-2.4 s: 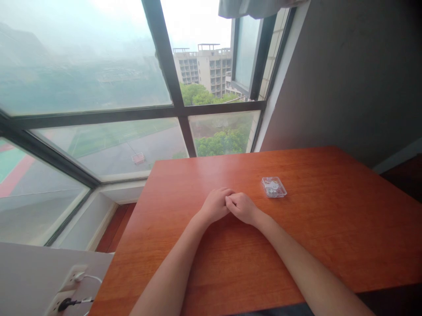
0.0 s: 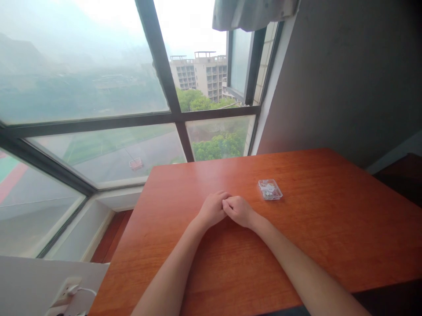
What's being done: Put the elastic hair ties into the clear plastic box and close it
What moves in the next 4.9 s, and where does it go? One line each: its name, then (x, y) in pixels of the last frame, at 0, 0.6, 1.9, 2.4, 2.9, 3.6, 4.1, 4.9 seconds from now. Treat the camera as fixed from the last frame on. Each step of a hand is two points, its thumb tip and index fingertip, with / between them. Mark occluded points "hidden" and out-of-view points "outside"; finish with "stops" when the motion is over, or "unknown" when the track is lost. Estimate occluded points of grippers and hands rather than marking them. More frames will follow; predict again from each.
clear plastic box base: (270, 191) (270, 191) hidden (230, 198) (226, 200) (185, 196) (184, 189) (191, 181)
clear plastic box lid: (270, 187) (270, 187) hidden (230, 195) (234, 190) (233, 190) (233, 192) (234, 194)
bunch of colorful hair ties: (269, 190) (269, 190) hidden hidden (226, 201) (185, 199) (191, 199) (191, 199)
left hand: (227, 207)/(233, 203) (227, 207)/(233, 204) (231, 206)/(232, 205) (234, 209)/(232, 188) (235, 212)/(230, 189) (187, 205)/(192, 183) (186, 199)/(185, 175) (196, 191)/(190, 171)
right hand: (222, 202)/(228, 214) (223, 203)/(229, 214) (258, 188)/(260, 182) (227, 196)/(227, 188) (234, 191)/(231, 185) (233, 193)/(231, 187) stops

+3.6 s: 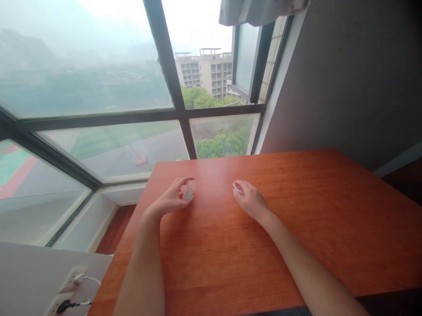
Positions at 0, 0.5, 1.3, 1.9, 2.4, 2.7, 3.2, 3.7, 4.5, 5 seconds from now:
clear plastic box base: (188, 192) (187, 185) (194, 178) (227, 194) (221, 189) (214, 185) (215, 185) (211, 184) stops
clear plastic box lid: (236, 189) (236, 190) (236, 192) (244, 189) (240, 188) (234, 186) (232, 188) (227, 183) stops
bunch of colorful hair ties: (188, 195) (194, 195) (194, 195) (194, 195) (194, 195) (195, 196) (197, 198) (199, 199) (197, 194) (195, 194)
left hand: (189, 201)/(195, 180) (189, 195)/(188, 172) (199, 188)/(193, 168) (226, 205)/(224, 183) (220, 198)/(217, 181) (214, 193)/(210, 183) (218, 193)/(212, 181) (200, 185)/(197, 180) (193, 188)/(196, 187) (197, 180)/(199, 179)
right hand: (235, 191)/(234, 185) (235, 192)/(232, 185) (234, 194)/(232, 187) (247, 187)/(243, 178) (248, 187)/(245, 179) (244, 190)/(239, 180) (243, 191)/(238, 183) (238, 193)/(232, 183) (241, 191)/(235, 184) (240, 187)/(236, 188)

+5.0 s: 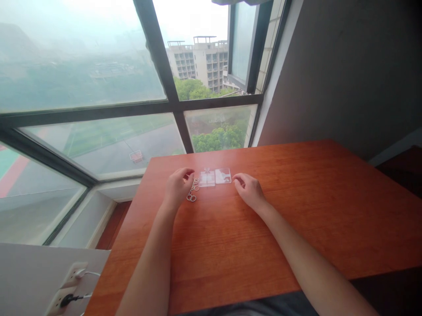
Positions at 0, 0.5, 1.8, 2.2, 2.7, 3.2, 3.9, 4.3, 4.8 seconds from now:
left hand: (193, 175)/(195, 174) (227, 197)/(233, 192) (235, 198)/(231, 194) (235, 199)/(232, 194) (236, 197)/(231, 195) (236, 199)/(230, 195) (235, 197)/(230, 195) stops
right hand: (237, 181)/(233, 181) (229, 190)/(231, 196) (227, 195)/(228, 197) stops

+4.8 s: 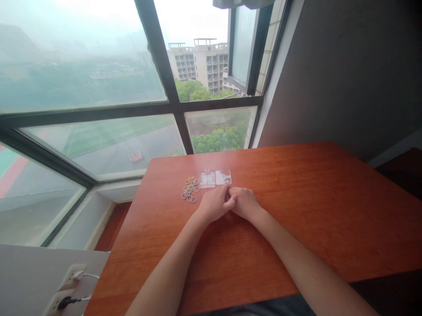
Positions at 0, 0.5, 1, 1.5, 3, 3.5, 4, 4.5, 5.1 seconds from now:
clear plastic box base: (208, 179) (208, 179) (208, 179) (208, 179) (208, 179) (208, 179) (232, 185) stops
clear plastic box lid: (224, 177) (224, 177) (224, 177) (224, 177) (224, 177) (227, 178) (247, 180) (253, 180) (249, 181)
bunch of colorful hair ties: (190, 190) (190, 190) (190, 190) (190, 190) (190, 190) (195, 199) (208, 202) (223, 206) (224, 207)
left hand: (235, 198)/(230, 196) (230, 197)/(230, 195) (230, 196)/(231, 194) (230, 196)/(231, 192) (191, 174)/(193, 173) (201, 180)/(201, 182) (224, 190)/(224, 192) (227, 193)/(230, 191) (215, 212)/(220, 206)
right hand: (227, 197)/(228, 199) (229, 196)/(229, 199) (229, 196)/(229, 199) (229, 197)/(229, 199) (229, 190)/(230, 196) (230, 189)/(227, 184) (245, 180)/(245, 183) (252, 181)/(250, 181) (251, 184)/(244, 182)

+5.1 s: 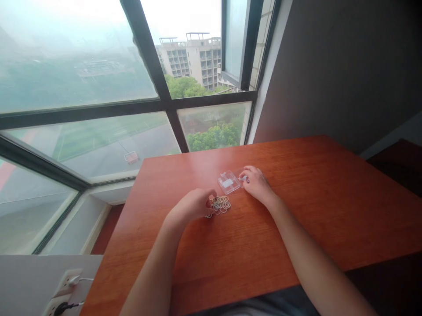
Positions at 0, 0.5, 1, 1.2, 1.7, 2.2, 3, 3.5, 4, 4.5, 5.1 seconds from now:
clear plastic box base: (229, 183) (223, 185) (219, 184) stops
clear plastic box lid: (245, 178) (239, 180) stops
bunch of colorful hair ties: (220, 205) (222, 208) (222, 208) (222, 208) (222, 208) (222, 208) (222, 208) (222, 208) (223, 215) stops
left hand: (211, 210)/(216, 204) (215, 193)/(215, 191) (214, 188)/(214, 185) (213, 187)/(213, 184) (210, 185)/(210, 180) (207, 184)/(207, 183) (204, 196)/(202, 199) (213, 211)/(214, 207) (212, 203)/(214, 205) (209, 204)/(211, 205) (209, 208)/(213, 211)
right hand: (247, 180)/(240, 179) (241, 181)/(236, 180) (239, 182)/(234, 180) (238, 182)/(234, 180) (245, 178)/(241, 175) (245, 181)/(243, 179) (245, 179)/(242, 177) (233, 207)/(231, 202) (232, 199)/(230, 200) (237, 195)/(235, 197) (233, 196)/(230, 197)

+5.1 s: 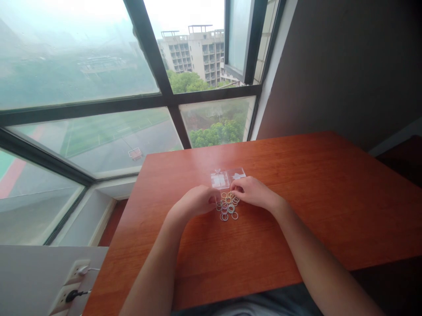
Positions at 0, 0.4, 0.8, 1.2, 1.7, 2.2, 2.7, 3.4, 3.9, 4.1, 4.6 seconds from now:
small elastic hair tie: hidden (217, 200) (209, 179) (211, 176) (213, 174) hidden hidden hidden hidden hidden hidden
small elastic hair tie: hidden hidden hidden hidden hidden hidden (223, 197) (218, 174) hidden hidden hidden
left hand: (210, 204)/(215, 207) (213, 203)/(212, 210) (207, 181)/(209, 182) (210, 176)/(212, 177) (211, 177)/(212, 173) (212, 179)/(212, 173) (205, 178)/(206, 175) (207, 182)/(208, 185) (213, 195)/(215, 198) (220, 202)/(222, 206) (229, 207)/(233, 211)
right hand: (235, 192)/(232, 194) (233, 194)/(230, 197) (222, 205)/(221, 205) (221, 207)/(222, 208) (222, 203)/(221, 204) (222, 206)/(223, 208) (225, 199)/(223, 200) (220, 177)/(220, 177) (229, 174)/(228, 175) (231, 176)/(231, 177) (233, 176)/(231, 177)

